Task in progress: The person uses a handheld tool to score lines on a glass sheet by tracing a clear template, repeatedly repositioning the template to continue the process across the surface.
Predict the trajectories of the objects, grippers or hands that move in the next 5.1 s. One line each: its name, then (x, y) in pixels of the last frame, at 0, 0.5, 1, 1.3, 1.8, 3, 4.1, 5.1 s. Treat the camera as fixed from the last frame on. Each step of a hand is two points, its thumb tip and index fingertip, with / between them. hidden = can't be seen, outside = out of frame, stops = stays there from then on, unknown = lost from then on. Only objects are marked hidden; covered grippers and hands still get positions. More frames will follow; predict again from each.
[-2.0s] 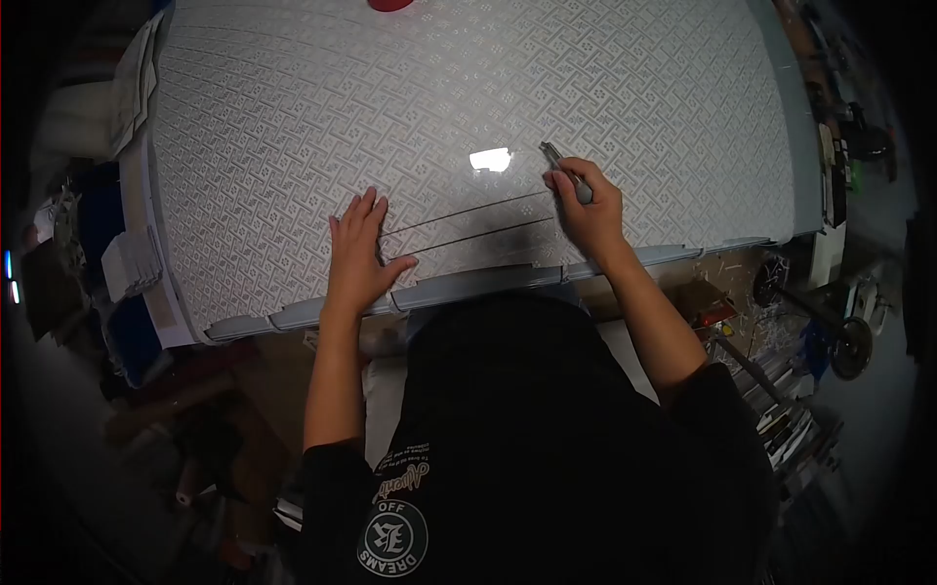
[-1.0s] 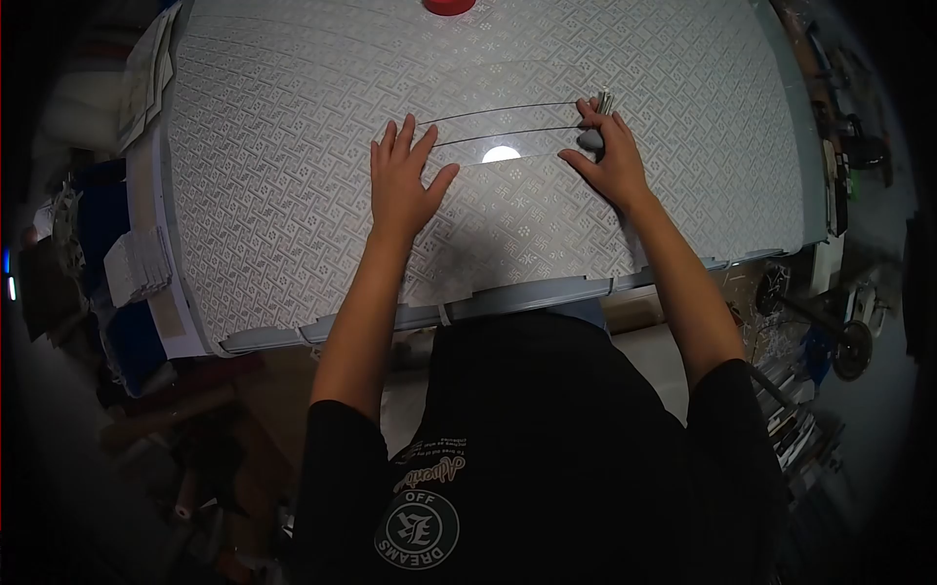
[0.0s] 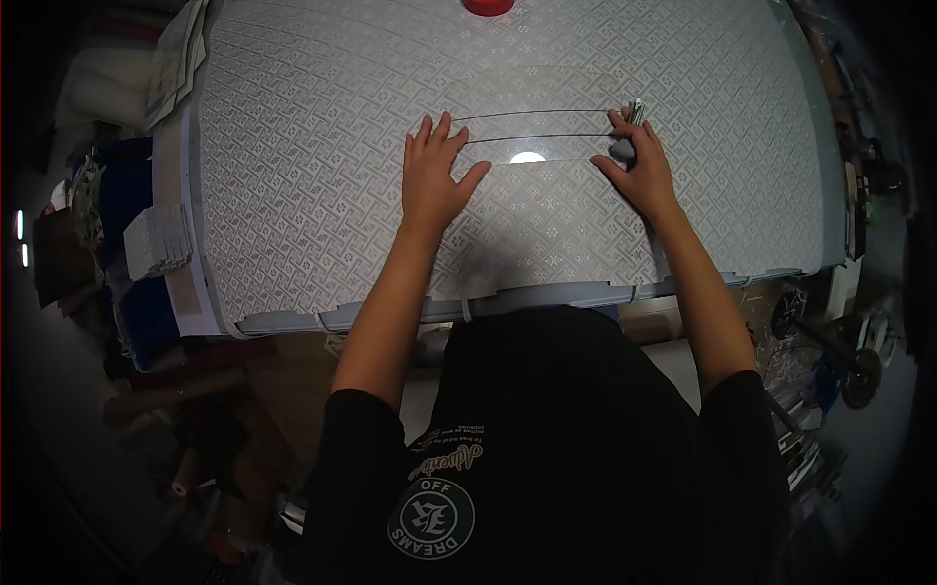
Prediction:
grey pen-like scoring tool: (628, 130) (627, 132) (628, 133) (626, 132) (627, 130) hidden (654, 177) (645, 178)

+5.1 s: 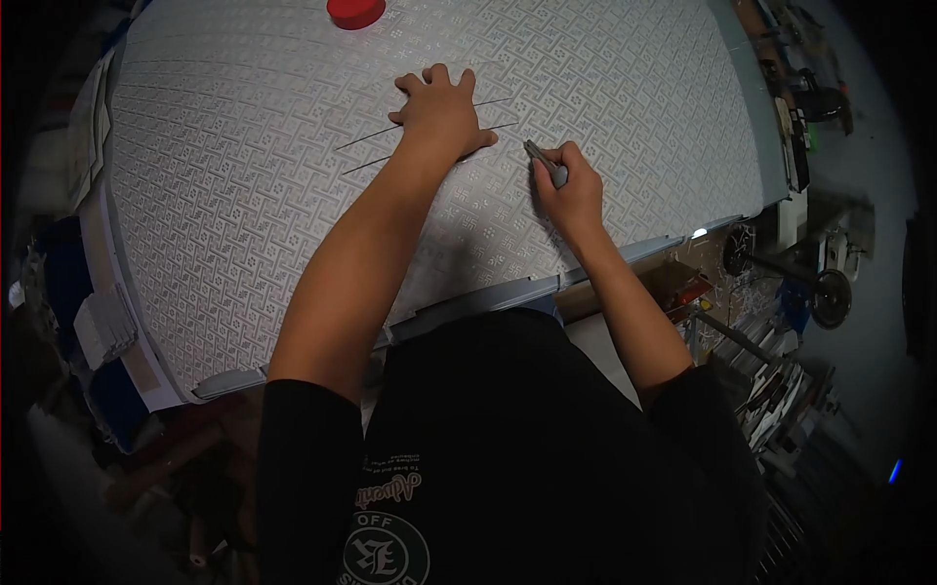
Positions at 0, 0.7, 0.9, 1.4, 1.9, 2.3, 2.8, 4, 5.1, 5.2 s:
clear rectangular template with two dark lines: (420, 120) (422, 117) (423, 117) (431, 115) (432, 111) (434, 112) (437, 110) (432, 111) (427, 117) (427, 117)
grey pen-like scoring tool: (546, 162) (520, 73) (528, 67) (526, 44) (525, 43) (526, 43) (639, 32) (652, 117) (621, 77) (588, 66)
left hand: (489, 137)/(465, 74) (485, 140)/(465, 75) (485, 141)/(465, 76) (482, 143)/(467, 76) (478, 145)/(465, 75) (480, 144)/(465, 75) (480, 141)/(466, 74) (469, 146)/(453, 77) (479, 143)/(463, 77) (480, 140)/(464, 76)
right hand: (536, 161)/(548, 155) (511, 72)/(525, 69) (521, 69)/(532, 62) (524, 56)/(527, 45) (524, 53)/(523, 42) (527, 56)/(524, 43) (625, 40)/(624, 27) (636, 138)/(646, 111) (615, 77)/(619, 67) (587, 67)/(588, 57)

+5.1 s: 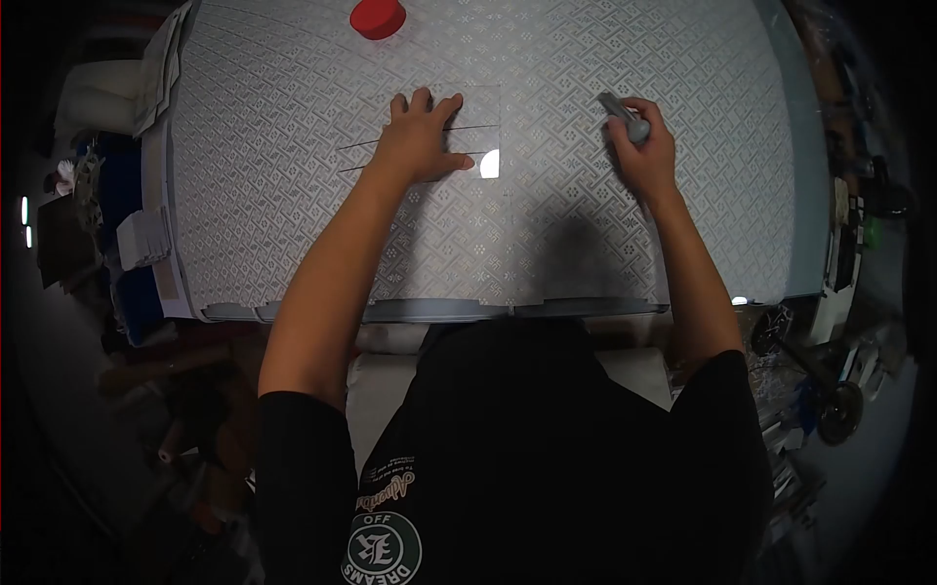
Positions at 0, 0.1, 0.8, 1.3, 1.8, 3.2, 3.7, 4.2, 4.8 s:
grey pen-like scoring tool: (624, 117) (584, 101) (520, 74) (497, 75) (488, 68) (365, 85) (358, 92) (345, 101) (449, 62)
left hand: (461, 164)/(457, 98) (463, 162)/(459, 98) (459, 167)/(459, 97) (460, 164)/(459, 97) (468, 160)/(441, 95) (465, 165)/(430, 100) (464, 167)/(429, 102) (464, 165)/(429, 104) (460, 163)/(432, 97)
right hand: (614, 116)/(625, 105) (581, 102)/(588, 90) (519, 85)/(520, 78) (495, 85)/(494, 76) (484, 78)/(485, 70) (364, 94)/(365, 86) (359, 98)/(360, 87) (346, 110)/(346, 98) (441, 73)/(443, 62)

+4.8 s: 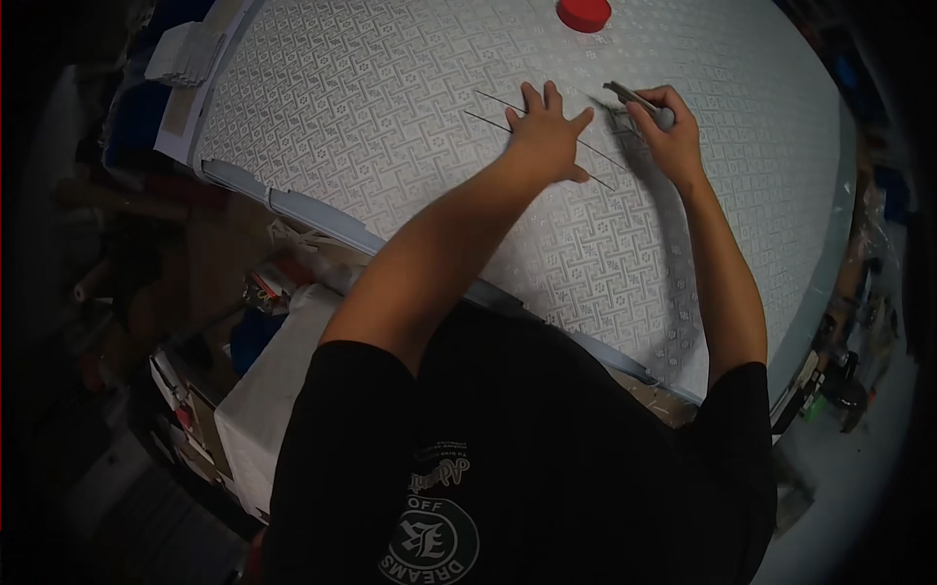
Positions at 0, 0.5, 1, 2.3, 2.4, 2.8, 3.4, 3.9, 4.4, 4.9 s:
grey pen-like scoring tool: (640, 102) (626, 223) (622, 221) (512, 158) (491, 150) (479, 144) (472, 149) (455, 148) (450, 148) (470, 107)
left hand: (580, 179)/(591, 110) (567, 170)/(571, 99) (570, 171)/(568, 100) (501, 117)/(542, 84) (514, 103)/(543, 81) (497, 112)/(544, 78) (497, 130)/(559, 99) (497, 125)/(551, 105) (500, 120)/(546, 104) (511, 118)/(553, 103)
right hand: (629, 106)/(634, 97) (619, 232)/(619, 219) (621, 230)/(626, 220) (506, 163)/(508, 149) (489, 153)/(489, 141) (474, 150)/(474, 137) (464, 154)/(470, 145) (447, 146)/(460, 150) (447, 144)/(455, 148) (464, 105)/(476, 106)

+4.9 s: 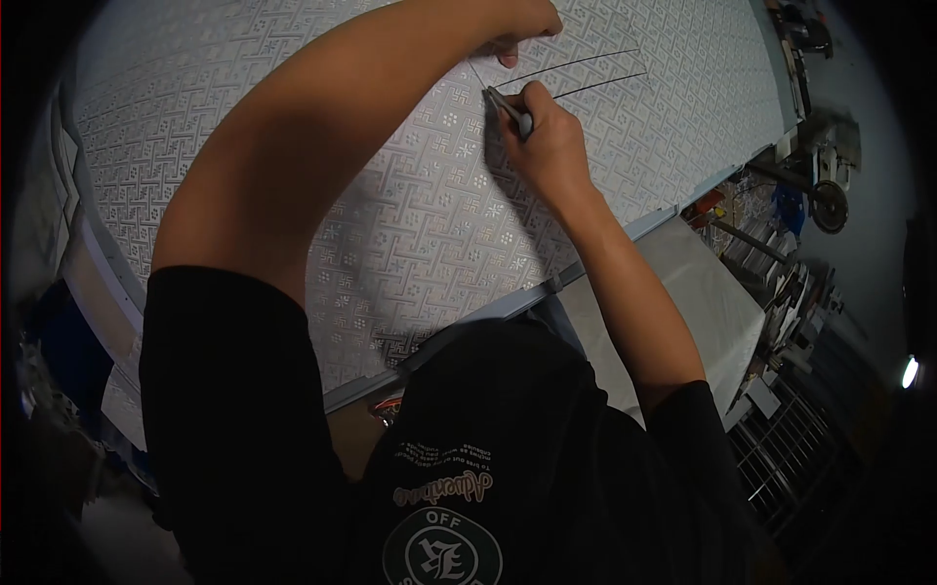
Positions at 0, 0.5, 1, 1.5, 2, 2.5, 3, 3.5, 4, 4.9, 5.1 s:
clear rectangular template with two dark lines: (564, 66) (568, 68) (570, 67) (567, 68) (571, 67) (617, 89) (669, 68) (696, 49) (695, 43) (671, 43) (691, 50)
grey pen-like scoring tool: (509, 111) (489, 70) (521, 42) (518, 41) (635, 146) (712, 164) (755, 150) (762, 113) (738, 65) (731, 68) (732, 70)
left hand: (516, 83)/(533, 38) (512, 72)/(522, 32) (515, 54)/(519, 18) (505, 50)/(505, 17) (499, 60)/(482, 19) (572, 159)/(554, 112) (628, 116)/(617, 79) (660, 78)/(654, 45) (655, 76)/(656, 43) (655, 88)/(648, 57) (665, 98)/(664, 69)
right hand: (500, 114)/(516, 105) (474, 69)/(491, 58) (512, 47)/(527, 35) (503, 45)/(519, 34) (621, 144)/(628, 136) (703, 164)/(708, 156) (749, 151)/(753, 143) (756, 115)/(754, 109) (732, 80)/(737, 72) (720, 80)/(726, 71) (720, 82)/(727, 74)

